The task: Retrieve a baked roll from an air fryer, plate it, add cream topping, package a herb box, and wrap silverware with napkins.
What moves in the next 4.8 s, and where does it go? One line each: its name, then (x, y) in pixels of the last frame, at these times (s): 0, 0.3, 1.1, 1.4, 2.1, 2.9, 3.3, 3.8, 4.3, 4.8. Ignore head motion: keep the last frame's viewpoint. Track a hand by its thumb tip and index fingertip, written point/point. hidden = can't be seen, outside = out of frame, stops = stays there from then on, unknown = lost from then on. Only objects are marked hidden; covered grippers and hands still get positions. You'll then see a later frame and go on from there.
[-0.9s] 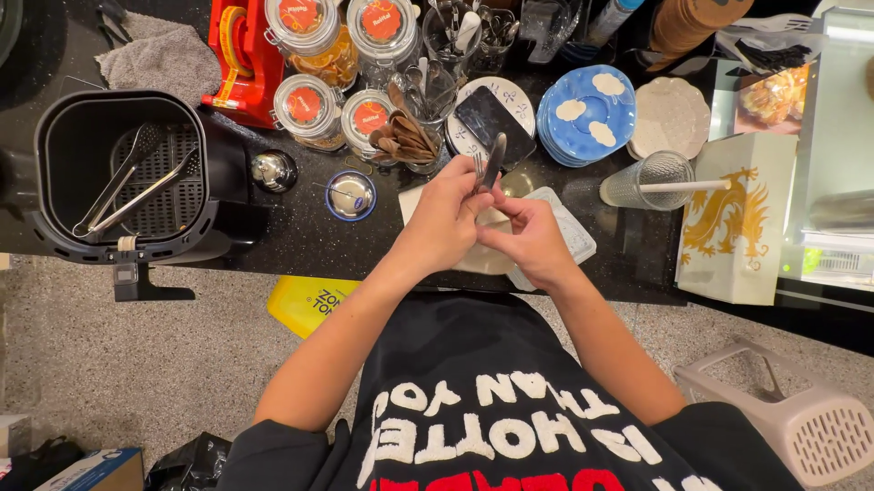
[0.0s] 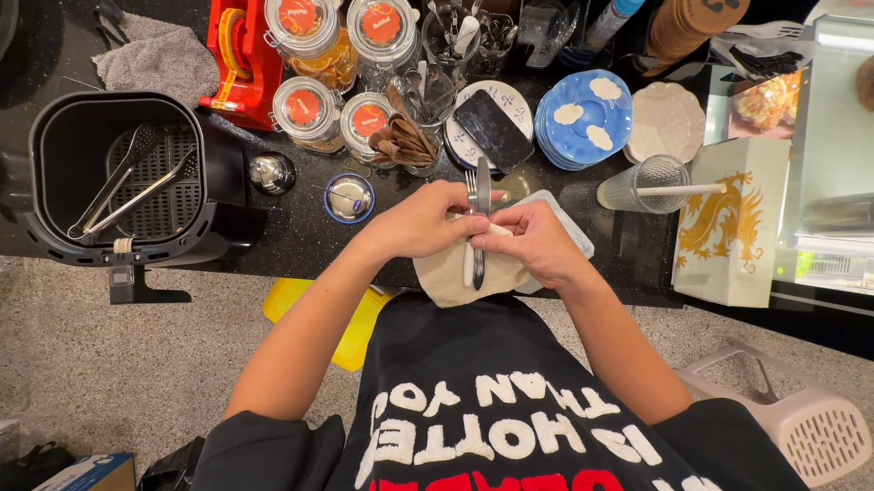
metal knife and fork set: (479, 222) (480, 228) (481, 230) (480, 232) (479, 231) (489, 191) (495, 193) stops
cream paper napkin: (468, 263) (468, 263) (469, 258) (477, 257) (471, 258) (493, 226) (480, 232) (484, 233) (491, 236) (485, 240)
left hand: (485, 222)/(496, 202) (484, 231)/(485, 225) (484, 209)/(472, 211) (485, 215)/(478, 219) (481, 214)/(481, 210) (488, 232)/(489, 216) (457, 204)/(456, 192) (480, 224)/(460, 214) (483, 233)/(479, 226) (474, 235)/(471, 230)
right hand: (478, 241)/(473, 234) (476, 245)/(470, 234) (480, 239)/(472, 227) (492, 229)/(483, 221) (475, 233)/(470, 225) (485, 214)/(479, 204) (487, 206)/(479, 199) (485, 211)/(477, 204) (491, 202)/(479, 205) (488, 221)/(483, 219)

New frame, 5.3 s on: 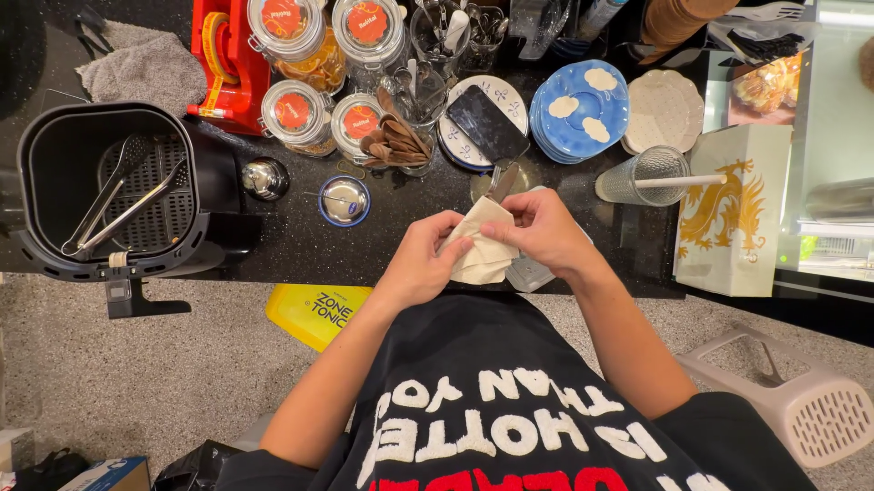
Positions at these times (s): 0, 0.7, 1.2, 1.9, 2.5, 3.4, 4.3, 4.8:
metal knife and fork set: (490, 200) (491, 201) (488, 203) (490, 209) (474, 209) (497, 217) (495, 232) (489, 225)
cream paper napkin: (481, 243) (482, 245) (488, 243) (487, 249) (476, 242) (468, 230) (461, 234) (455, 234)
left hand: (473, 239)/(476, 231) (474, 248)/(480, 233) (476, 230)/(477, 201) (467, 243)/(488, 206) (458, 227)/(464, 208) (462, 244)/(483, 245) (460, 234)/(460, 232) (450, 230)/(443, 246)
right hand: (486, 227)/(483, 219) (490, 224)/(491, 224) (488, 217)/(487, 220) (491, 220)/(488, 224) (484, 221)/(482, 203) (491, 219)/(489, 212) (502, 237)/(473, 237) (502, 216)/(476, 217)

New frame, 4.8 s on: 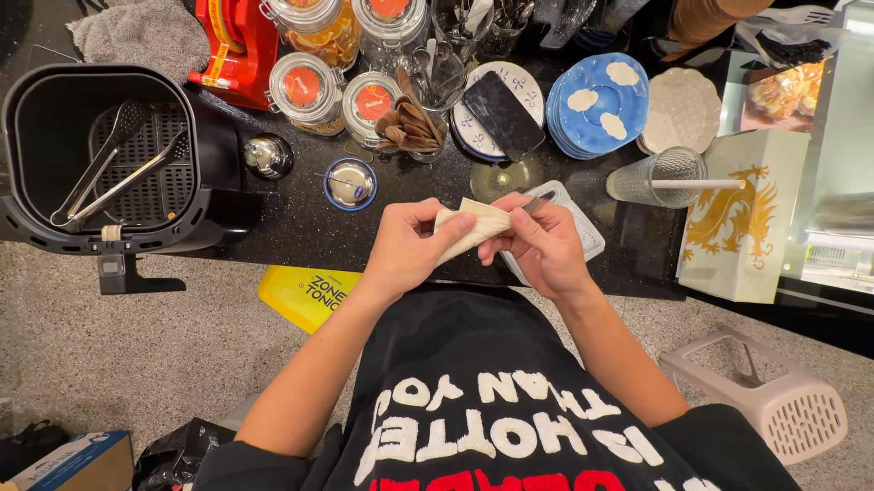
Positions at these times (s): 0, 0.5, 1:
metal knife and fork set: (508, 218) (480, 210) (431, 258)
cream paper napkin: (472, 226) (450, 219) (415, 276)
left hand: (468, 221)/(459, 238) (449, 210)/(452, 212) (415, 280)/(409, 273)
right hand: (522, 210)/(495, 210) (493, 205)/(478, 197) (435, 251)/(429, 253)

